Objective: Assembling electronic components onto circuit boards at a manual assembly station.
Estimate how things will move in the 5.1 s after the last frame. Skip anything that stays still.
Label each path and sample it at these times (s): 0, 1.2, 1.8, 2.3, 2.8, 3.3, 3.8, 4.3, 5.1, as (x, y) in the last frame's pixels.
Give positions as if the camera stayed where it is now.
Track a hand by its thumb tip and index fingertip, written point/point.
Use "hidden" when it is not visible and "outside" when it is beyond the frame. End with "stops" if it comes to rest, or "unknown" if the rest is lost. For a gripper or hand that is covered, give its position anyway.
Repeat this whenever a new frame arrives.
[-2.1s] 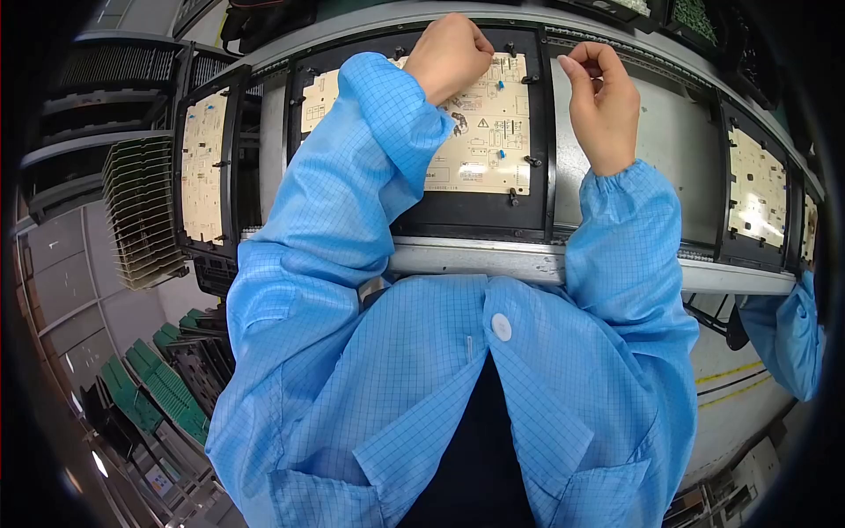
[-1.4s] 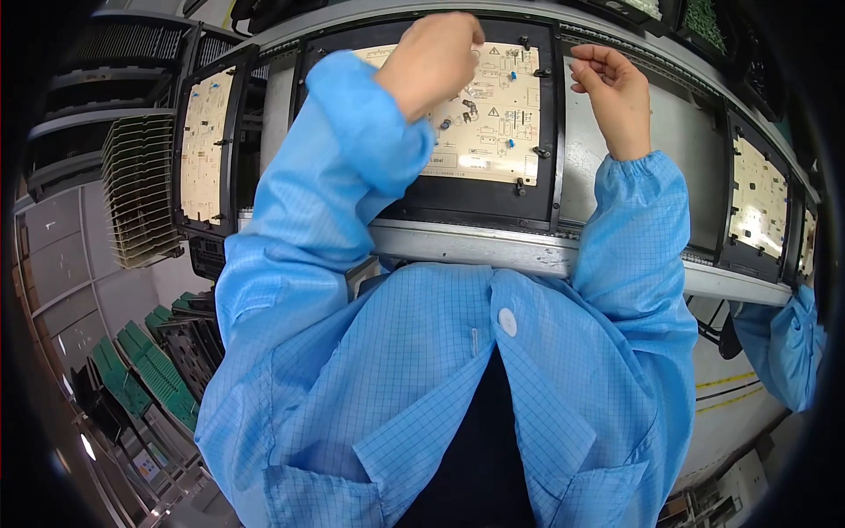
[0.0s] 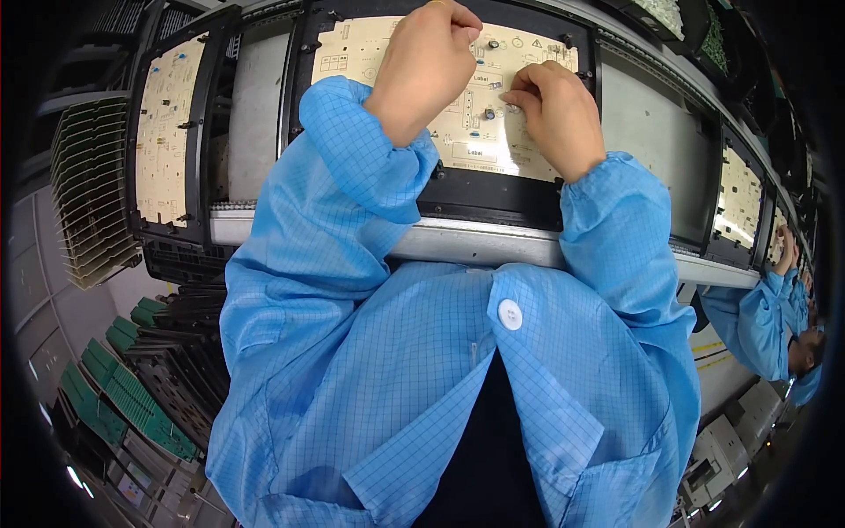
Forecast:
left hand: (473, 27)/(474, 23) (549, 111)/(545, 102) (496, 88)/(494, 75) (494, 80)/(490, 75) (496, 64)/(498, 55) (527, 95)/(529, 90) (555, 114)/(551, 103) (556, 117)/(559, 109) (522, 107)/(522, 100)
right hand: (517, 91)/(523, 84) (650, 106)/(641, 93) (604, 110)/(599, 101) (574, 113)/(586, 93) (570, 104)/(573, 95) (564, 97)/(572, 90) (626, 110)/(630, 107) (625, 112)/(627, 106) (591, 120)/(599, 97)

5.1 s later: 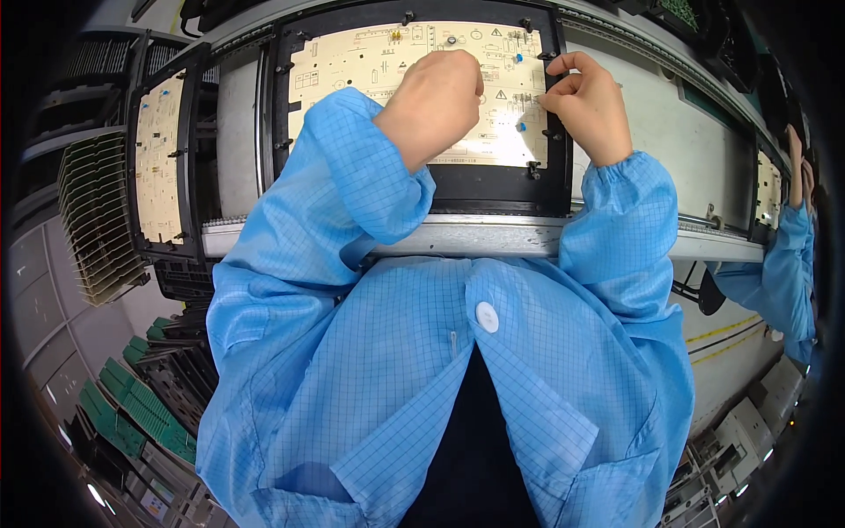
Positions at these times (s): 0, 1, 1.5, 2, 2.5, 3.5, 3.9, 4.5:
small white connector: hidden hidden hidden hidden outside (317, 83) (299, 86) hidden
left hand: (468, 94)/(469, 87) outside (333, 80)/(339, 68) (387, 81)/(395, 73) (403, 83)/(416, 79) (303, 77)/(330, 65) (286, 82)/(319, 80) (324, 80)/(342, 73)
right hand: (549, 97)/(555, 72) outside outside outside outside outside outside (694, 1)/outside

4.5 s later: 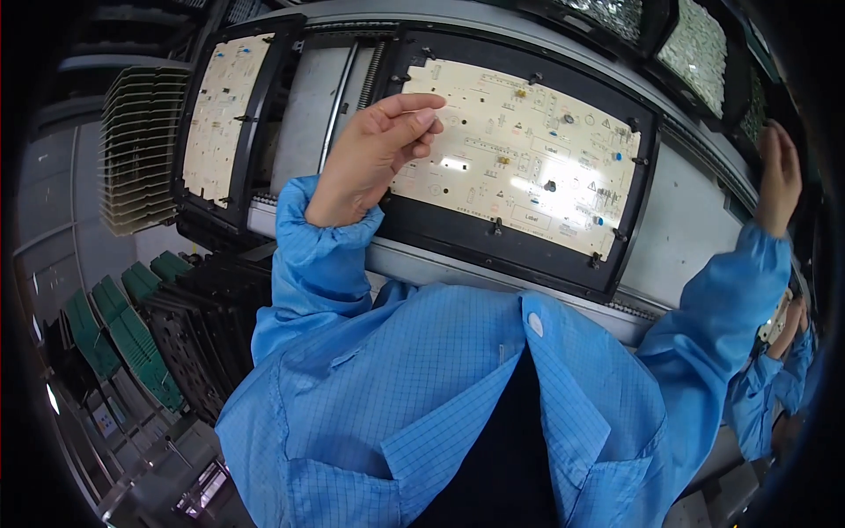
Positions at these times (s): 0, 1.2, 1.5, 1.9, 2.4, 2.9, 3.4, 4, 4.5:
small white connector: hidden (540, 110) (548, 117) (547, 119) (555, 122) (562, 125) stops
small green component: hidden (709, 217) (709, 220) (708, 221) (707, 217) (646, 152) (607, 125) (598, 131) hidden
left hand: (427, 112)/(443, 108) (535, 112)/(533, 102) (543, 123)/(540, 111) (541, 122)/(540, 110) (540, 143)/(554, 120) (536, 117)/(547, 97) (474, 105)/(497, 103) (465, 97)/(490, 108) (470, 111)/(487, 108)
right hand: (768, 131)/(767, 119) (709, 226)/(697, 201) (710, 229)/(697, 203) (709, 231)/(695, 203) (710, 226)/(697, 200) (648, 161)/(645, 148) (616, 135)/(614, 122) (609, 134)/(606, 123) (620, 134)/(616, 123)

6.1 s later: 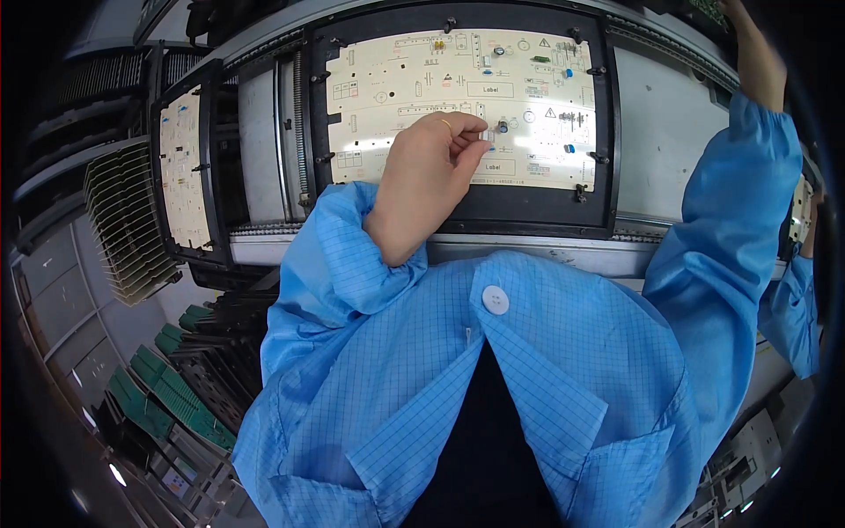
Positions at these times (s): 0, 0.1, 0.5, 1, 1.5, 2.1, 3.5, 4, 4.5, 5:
cream circuit board in black carrier: (465, 106) (465, 106) (465, 106) (465, 106) (465, 106) (465, 106) (505, 109) (497, 113) (490, 105) (490, 105)
small green component: hidden hidden (693, 44) (689, 48) (570, 123) (563, 126) hidden hidden hidden hidden
black cylindrical capacitor: hidden hidden hidden hidden hidden hidden hidden hidden (497, 98) (472, 97)
left hand: (480, 146)/(480, 131) (484, 146)/(483, 131) (490, 145)/(490, 131) (490, 149)/(492, 130) (500, 167)/(503, 131) (478, 137)/(482, 109) (349, 144)/(340, 145) (357, 178)/(358, 144) (309, 175)/(318, 155) (308, 178)/(315, 155)

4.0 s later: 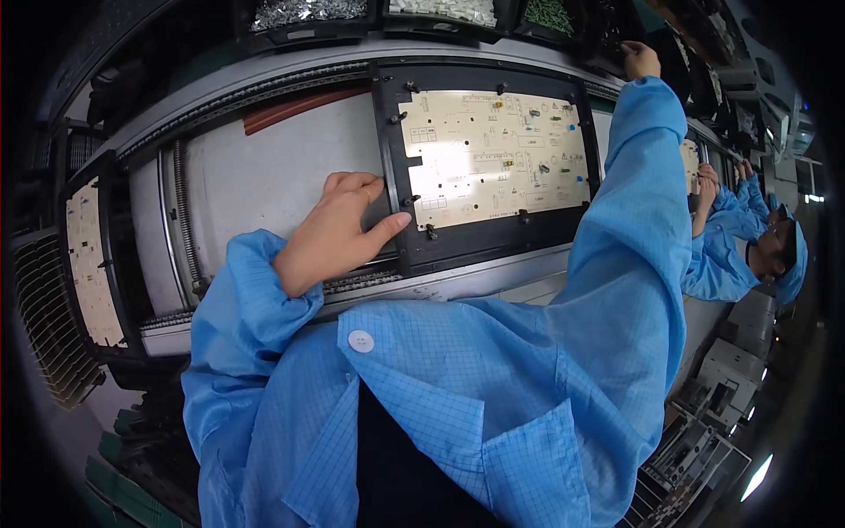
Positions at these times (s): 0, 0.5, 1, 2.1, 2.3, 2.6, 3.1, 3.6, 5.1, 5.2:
black cylindrical capacitor: hidden (510, 146) (491, 146) (486, 143) stops
black cylindrical capacitor: hidden (508, 153) (501, 150) (489, 142) (486, 141) (479, 142) (486, 175) (492, 207) (483, 204) (480, 204)
left hand: (400, 217)/(380, 189) (336, 221)/(336, 201) stops
right hand: (623, 45)/(624, 40) (518, 140)/(500, 127) (483, 153)/(501, 118) (479, 148)/(481, 126) (476, 148)/(478, 125) (473, 148)/(470, 124) (511, 168)/(526, 145) (489, 213)/(503, 188) (488, 212)/(490, 200) (484, 211)/(486, 201)

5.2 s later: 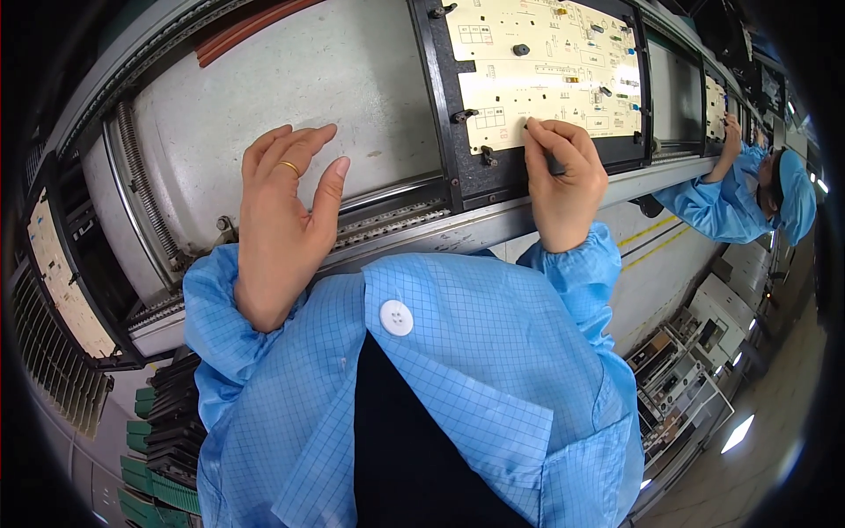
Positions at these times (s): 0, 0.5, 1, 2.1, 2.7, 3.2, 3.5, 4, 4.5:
cream circuit board in black carrier: (554, 66) (582, 75) (696, 106) (706, 121) stops
cream circuit board in black carrier: (65, 280) (65, 280) (110, 218) (103, 226) (248, 171) (442, 78) (437, 78) (450, 66) (450, 66)
left hand: (338, 165)/(332, 133) (352, 164)/(341, 129) (160, 310)/(148, 351) (169, 348)/(153, 348) (261, 401)/(208, 358) (291, 206)/(251, 140) (293, 187)/(257, 125) (113, 401)/(133, 442) (113, 386)/(119, 400)
right hand: (532, 136)/(535, 124) (471, 181)/(501, 134) (661, 135)/(679, 121) (628, 93)/(634, 67) (609, 78)/(547, 44) (591, 129)/(582, 86) (586, 123)/(577, 81) (610, 79)/(591, 58) (610, 89)/(596, 68)

